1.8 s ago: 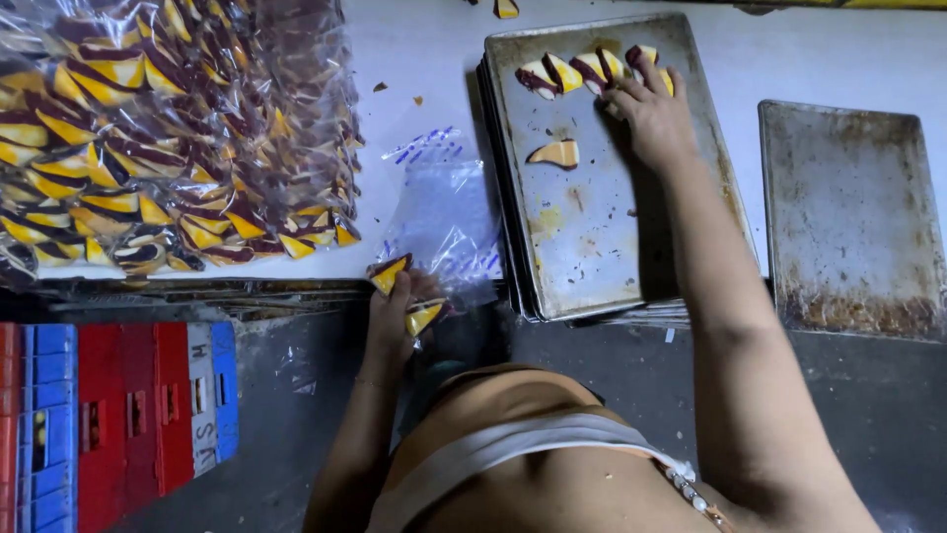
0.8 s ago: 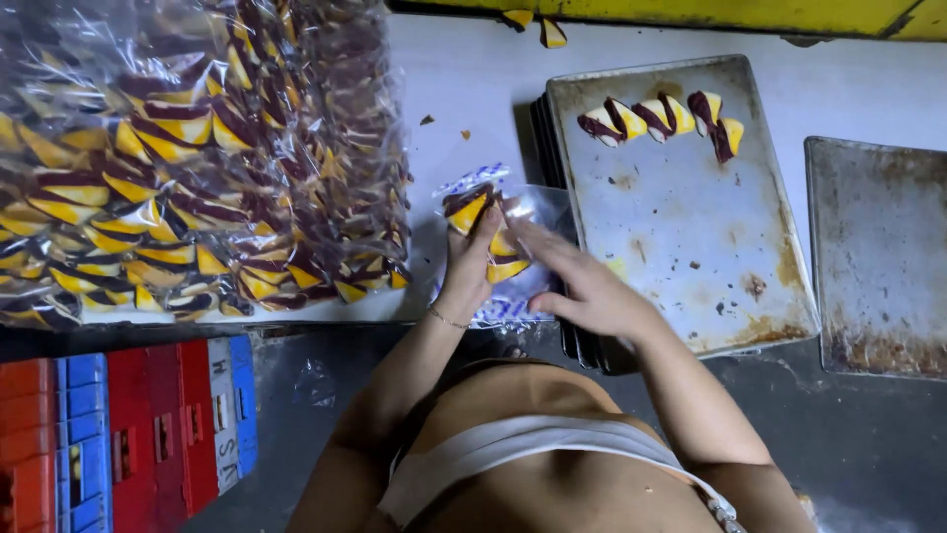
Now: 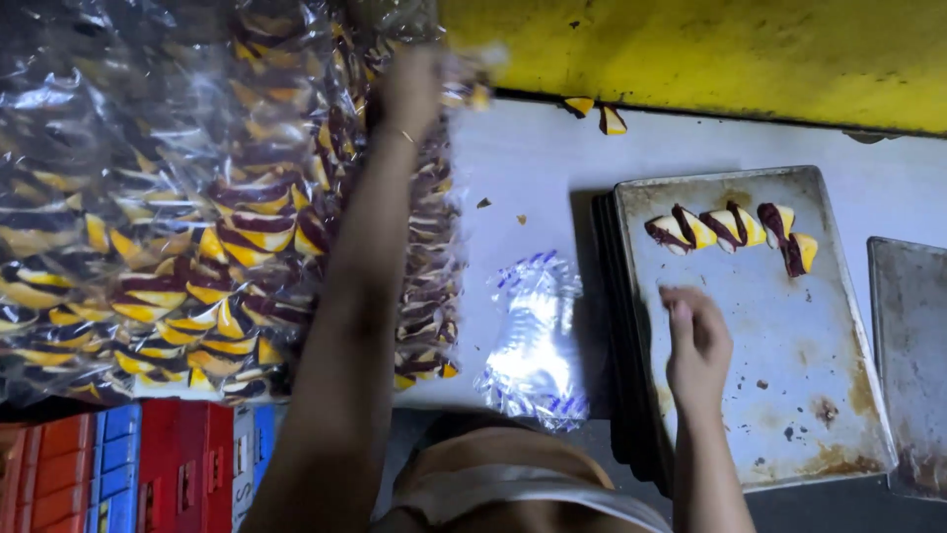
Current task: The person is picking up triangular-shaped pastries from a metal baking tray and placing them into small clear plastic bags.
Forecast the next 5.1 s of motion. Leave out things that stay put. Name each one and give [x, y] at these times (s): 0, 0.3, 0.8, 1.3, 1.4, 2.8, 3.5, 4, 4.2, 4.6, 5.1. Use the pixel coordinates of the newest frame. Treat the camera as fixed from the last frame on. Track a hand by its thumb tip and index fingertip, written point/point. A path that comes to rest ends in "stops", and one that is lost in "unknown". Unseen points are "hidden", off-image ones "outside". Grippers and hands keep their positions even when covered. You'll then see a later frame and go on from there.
clear plastic bag: [456, 77] [401, 61] hidden hidden hidden hidden hidden hidden hidden hidden hidden
clear plastic bag: hidden hidden [547, 334] [599, 390] [620, 383] [547, 347] [606, 418] [641, 400] [624, 417] [559, 334] [536, 345]
yellow and purple pastry: [667, 232] [667, 232] [667, 232] [667, 232] [667, 232] [663, 225] [702, 307] hidden hidden hidden hidden
yellow and purple pastry: [694, 228] [694, 228] [694, 228] [694, 228] [694, 228] [694, 228] [694, 228] [694, 228] [694, 228] [694, 228] [666, 266]
yellow and purple pastry: [799, 253] [799, 253] [799, 253] [799, 253] [799, 253] [799, 253] [697, 287] [632, 386] [606, 426] [530, 351] [516, 350]
left hand: [439, 67]/[459, 74] [384, 87]/[400, 72] [546, 311]/[550, 308] [586, 400]/[571, 379] [592, 377]/[576, 337] [517, 306]/[533, 307] [580, 397]/[598, 378] [668, 396]/[687, 368] [626, 387]/[613, 370] [544, 314]/[542, 317] [522, 309]/[522, 311]
right hand: [683, 304]/[662, 303] [749, 395]/[728, 391] [682, 371]/[667, 367] [650, 355]/[652, 347] [671, 344]/[671, 341] [638, 239]/[668, 213] [704, 305]/[714, 292] [631, 417]/[620, 392] [626, 444]/[613, 419] [607, 332]/[606, 320] [676, 267]/[684, 257]

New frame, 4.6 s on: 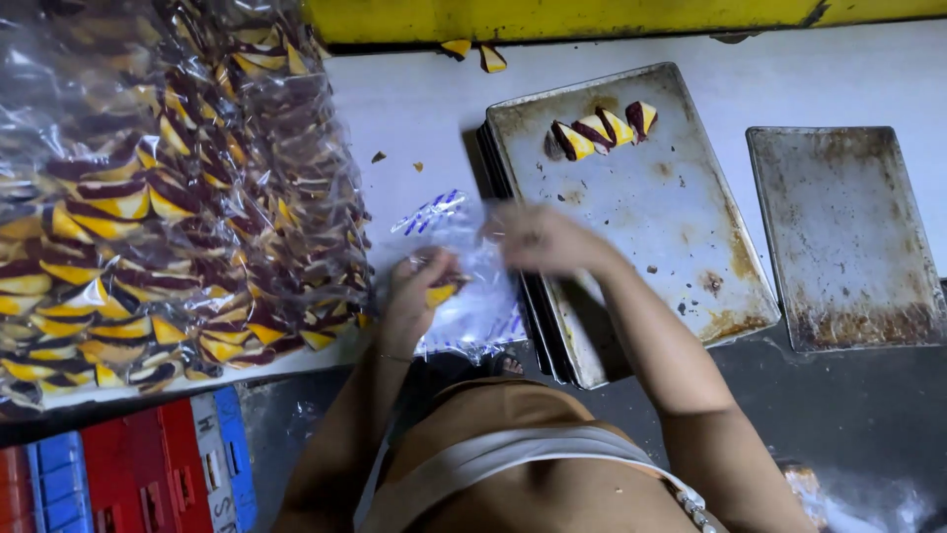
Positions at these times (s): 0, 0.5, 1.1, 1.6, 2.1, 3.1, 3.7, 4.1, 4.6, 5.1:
clear plastic bag: [462, 266] [447, 284] [475, 303] [508, 299] [459, 289] [429, 219] [436, 208] [285, 53] [276, 42] hidden
stained metal baking tray: [630, 219] [630, 219] [630, 219] [630, 219] [630, 219] [630, 219] [630, 219] [630, 219] [644, 227] [821, 238]
yellow and purple pastry: [571, 142] [560, 188] [562, 197] hidden hidden hidden hidden hidden hidden hidden
yellow and purple pastry: [593, 133] [593, 133] [564, 188] [475, 282] [423, 272] hidden hidden hidden hidden hidden
yellow and purple pastry: [441, 290] [427, 291] [465, 315] [511, 328] [456, 316] hidden hidden hidden hidden hidden
left hand: [447, 252]/[447, 256] [426, 251]/[428, 254] [447, 273]/[454, 272] [510, 286]/[504, 277] [441, 275]/[446, 275] [430, 204]/[429, 189] [429, 199]/[434, 189] [282, 50]/[285, 50] [287, 55]/[265, 24] [470, 326]/[470, 322]
right hand: [499, 252]/[498, 242] [568, 187]/[574, 176] [569, 209]/[572, 182] [556, 249]/[552, 238] [623, 142]/[628, 123] [463, 245]/[457, 226] [450, 202]/[448, 194] [661, 302]/[656, 307] [682, 363]/[676, 386] [853, 373]/[872, 365]

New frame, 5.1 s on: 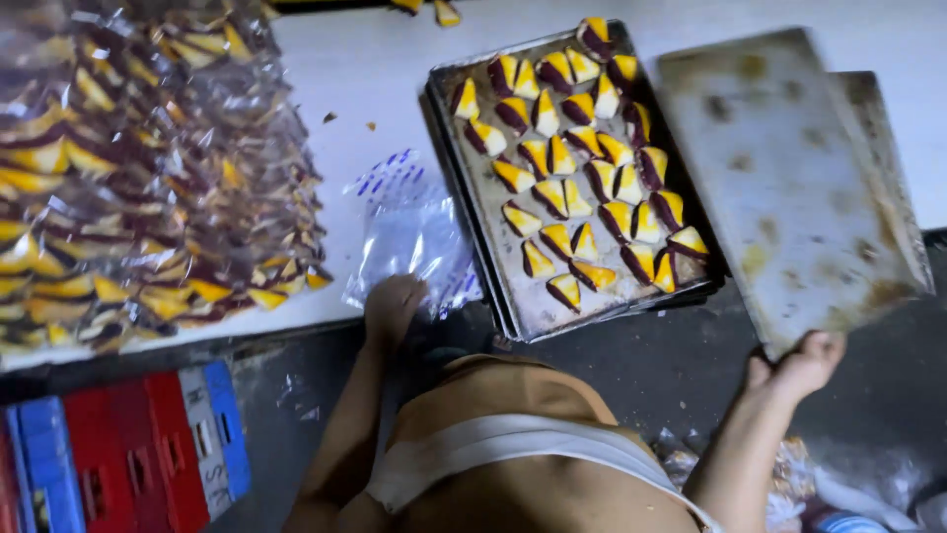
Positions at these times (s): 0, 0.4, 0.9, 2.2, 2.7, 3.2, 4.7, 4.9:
clear plastic bag: hidden [414, 245] [401, 271] [446, 346] [476, 352] [477, 365] [486, 356] [471, 350]
stained metal baking tray: [784, 190] [838, 194] [815, 206] stops
yellow and purple pastry: [593, 275] [593, 275] [593, 275] [598, 274] [477, 346] [463, 379] [486, 378] [471, 377]
yellow and purple pastry: [583, 243] [583, 243] [583, 243] [583, 243] [583, 243] [583, 243] [469, 320] [454, 319]
left hand: [424, 289]/[425, 285] [394, 243]/[399, 246] [406, 265]/[409, 264] [405, 324]/[435, 329] [466, 359]/[483, 329] [474, 332]/[475, 331] [489, 323]/[486, 315] [485, 333]/[479, 321]
right hand: [813, 328]/[834, 319] [845, 304]/[864, 313] [403, 258]/[399, 253] [562, 290]/[583, 277] [501, 346]/[496, 340] [475, 400]/[467, 383] [486, 335]/[484, 322] [473, 337]/[469, 322]

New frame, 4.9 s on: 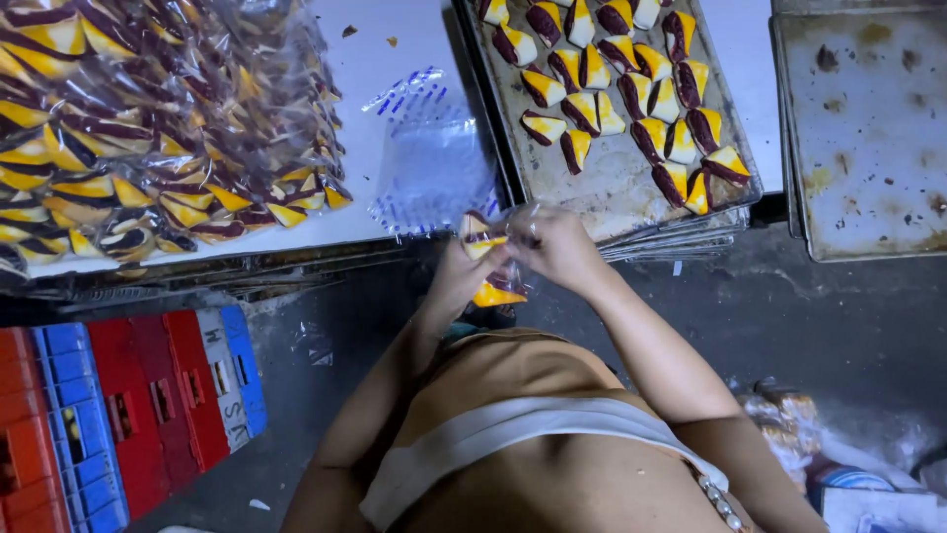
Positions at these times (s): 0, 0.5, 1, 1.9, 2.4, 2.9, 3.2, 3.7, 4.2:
clear plastic bag: [500, 262] [513, 249] [507, 229] [433, 229] [484, 230] [447, 171] [442, 132] outside hidden
yellow and purple pastry: [497, 293] [508, 275] [494, 240] [433, 244] [480, 264] [438, 202] hidden hidden hidden
yellow and purple pastry: [481, 237] [506, 218] [498, 196] [406, 195] [452, 208] [392, 158] hidden hidden hidden
yellow and purple pastry: [574, 150] [574, 150] [574, 150] [579, 146] [531, 208] hidden hidden hidden hidden
yellow and purple pastry: [542, 127] [542, 127] [542, 127] [542, 127] [532, 214] hidden hidden hidden hidden
left hand: [515, 245]/[508, 238] [525, 226]/[512, 192] [535, 205]/[532, 207] [417, 198]/[430, 203] [473, 207]/[475, 202] [421, 153]/[425, 147] [433, 149]/[412, 109] outside [360, 49]/[359, 9]
right hand: [503, 247]/[500, 229] [523, 231]/[523, 210] [517, 210]/[519, 192] [560, 155]/[570, 134] [545, 208]/[539, 175] [493, 181]/[525, 142] [494, 92]/[485, 105] [494, 109]/[488, 107] [526, 169]/[518, 167]

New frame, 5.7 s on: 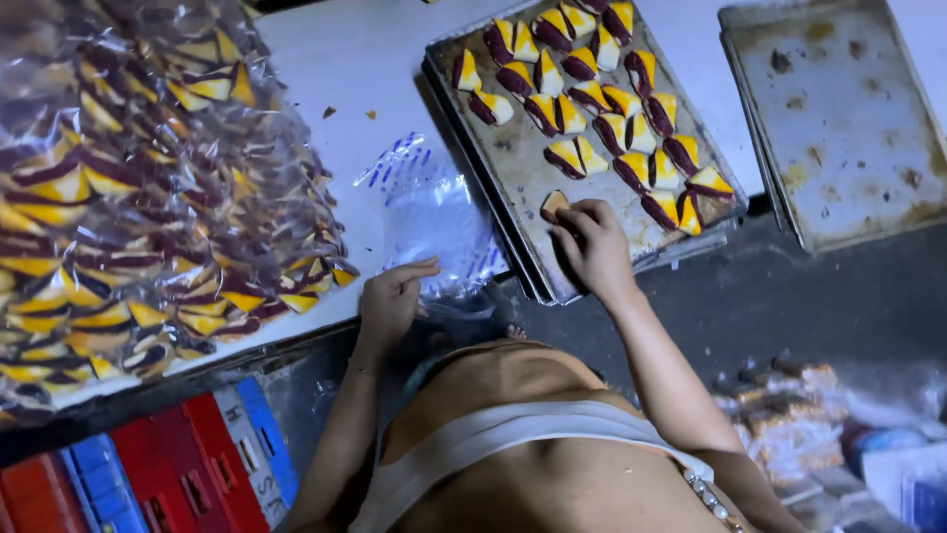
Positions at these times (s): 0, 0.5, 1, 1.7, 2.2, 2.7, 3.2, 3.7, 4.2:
clear plastic bag: [451, 303] [462, 261] [519, 253] [480, 280] [482, 290] [455, 244] [523, 267] [470, 276] [500, 298]
yellow and purple pastry: [660, 209] [562, 208] hidden hidden hidden hidden hidden hidden hidden
yellow and purple pastry: [632, 172] [632, 172] [632, 172] [599, 177] [617, 229] [612, 233] hidden hidden hidden
yellow and purple pastry: [688, 215] [688, 215] [688, 215] [688, 215] [681, 202] [618, 223] [507, 230] [449, 253] [473, 279]
yellow and purple pastry: [663, 170] [663, 170] [663, 170] [663, 170] [663, 170] [663, 170] [663, 170] [649, 173] [630, 195]
yellow and purple pastry: [709, 184] [709, 184] [709, 184] [709, 184] [709, 184] [709, 184] [709, 184] [709, 184] [658, 189]
left hand: [410, 283]/[440, 269] [460, 241]/[487, 228] [548, 267]/[544, 225] [461, 275]/[459, 271] [461, 265]/[460, 273] [449, 221]/[456, 224] [539, 243]/[542, 238] [462, 255]/[469, 250] [473, 287]/[492, 284]
right hand: [552, 223]/[562, 206] [563, 225]/[571, 203] [511, 291]/[510, 275] [590, 208]/[588, 175] [657, 213]/[688, 194] [619, 240]/[626, 224] [533, 249]/[527, 235] [640, 182]/[658, 173] [653, 189]/[660, 178]

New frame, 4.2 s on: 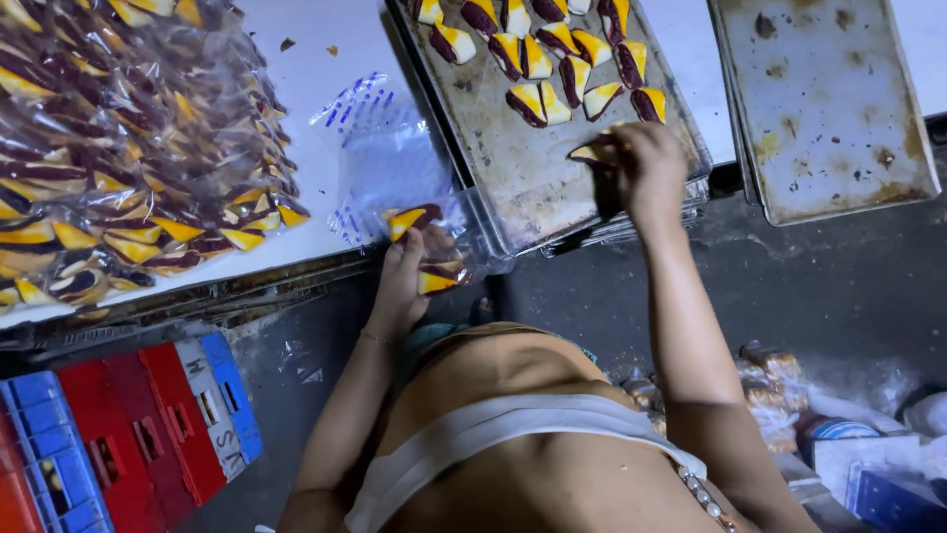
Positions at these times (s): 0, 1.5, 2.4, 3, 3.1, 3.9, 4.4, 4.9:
clear plastic bag: [441, 244] [354, 121] hidden hidden hidden hidden hidden hidden
clear plastic bag: hidden hidden hidden [393, 214] [429, 237] [378, 214] [395, 201] [440, 201]
yellow and purple pastry: [525, 104] [525, 104] [525, 104] [525, 104] [525, 104] [507, 141] [495, 148] hidden
yellow and purple pastry: [648, 105] [648, 105] [648, 105] [648, 105] [648, 105] [648, 105] [495, 135] [444, 223]
left hand: [411, 229]/[434, 230] [335, 114]/[344, 106] [325, 132]/[322, 103] [386, 204]/[380, 195] [423, 229]/[420, 215] [345, 192]/[377, 185] [374, 180]/[403, 165] [441, 185]/[448, 156]
right hand: [611, 147]/[618, 135] [371, 99]/[367, 94] [496, 176]/[487, 181] [394, 183]/[389, 184] [406, 168]/[399, 170] [525, 126]/[523, 121] [501, 159]/[503, 135] [455, 246]/[447, 227]

